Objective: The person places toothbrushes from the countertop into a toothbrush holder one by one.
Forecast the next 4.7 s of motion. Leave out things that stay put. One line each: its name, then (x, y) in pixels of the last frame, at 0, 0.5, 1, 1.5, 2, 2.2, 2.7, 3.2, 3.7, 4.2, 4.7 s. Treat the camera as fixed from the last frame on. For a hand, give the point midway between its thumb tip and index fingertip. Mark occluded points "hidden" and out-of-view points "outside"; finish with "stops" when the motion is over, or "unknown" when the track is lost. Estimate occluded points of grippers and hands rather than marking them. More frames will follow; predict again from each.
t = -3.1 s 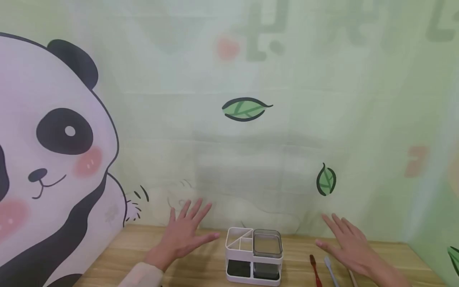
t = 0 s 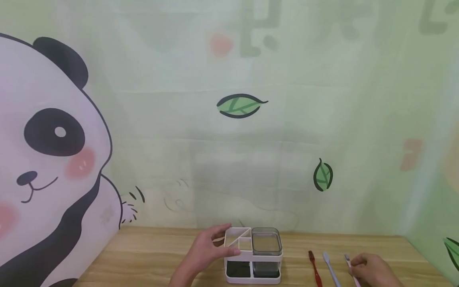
pink toothbrush: hidden hidden hidden (357, 270) (355, 263) (355, 260) (351, 252) (347, 241) (325, 235) (299, 225) (277, 222)

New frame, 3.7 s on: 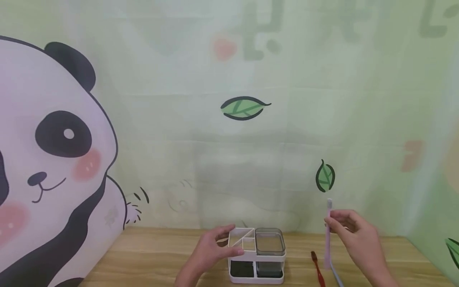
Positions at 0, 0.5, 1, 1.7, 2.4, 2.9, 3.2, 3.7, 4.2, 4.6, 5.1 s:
pink toothbrush: (328, 234) (302, 224) (281, 222) (264, 217) (258, 214) (254, 222) (251, 226) (250, 232) (247, 237) stops
right hand: (317, 210) (295, 202) (277, 199) (262, 197) (256, 196) (251, 201) (247, 205) (245, 210) (242, 214) stops

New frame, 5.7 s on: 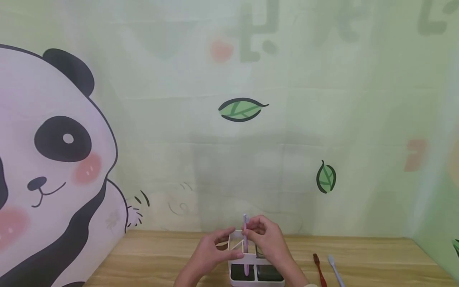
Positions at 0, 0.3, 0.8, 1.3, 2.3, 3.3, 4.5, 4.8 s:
right hand: (241, 222) (240, 221) (240, 221) (240, 221) (264, 205) (285, 212) (310, 221) (315, 225)

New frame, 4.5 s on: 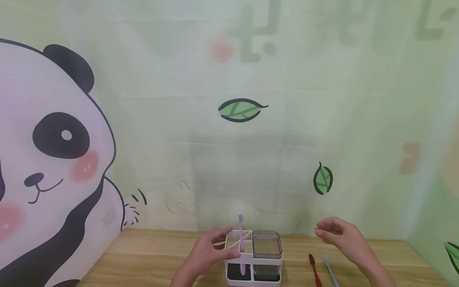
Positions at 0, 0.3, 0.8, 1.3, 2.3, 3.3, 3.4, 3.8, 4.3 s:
light blue toothbrush: (334, 277) (334, 277) (334, 277) (334, 277) (334, 278) (334, 277) (334, 277) (335, 275) (336, 268)
right hand: (307, 221) (312, 226) (316, 234) (320, 244) (321, 259) (320, 260) (320, 260) (320, 258) (319, 247)

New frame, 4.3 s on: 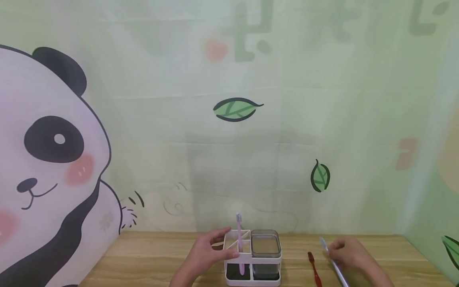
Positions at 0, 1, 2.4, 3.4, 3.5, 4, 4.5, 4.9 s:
light blue toothbrush: (334, 265) (330, 251) (314, 225) (281, 214) (276, 214) (258, 216) (252, 222) (250, 229)
right hand: (318, 245) (313, 223) (305, 201) (279, 195) (274, 195) (255, 196) (249, 201) (246, 208)

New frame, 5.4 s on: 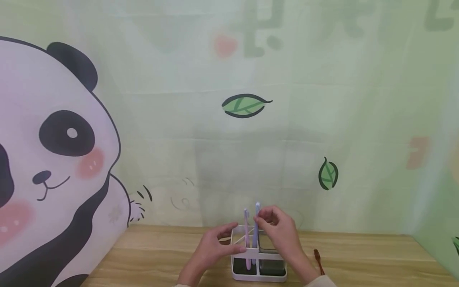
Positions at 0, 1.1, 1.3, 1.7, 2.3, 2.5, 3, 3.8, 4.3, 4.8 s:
right hand: (251, 210) (251, 215) (251, 216) (253, 215) (267, 208) (273, 208) (289, 215) (302, 225) (308, 238) (312, 248)

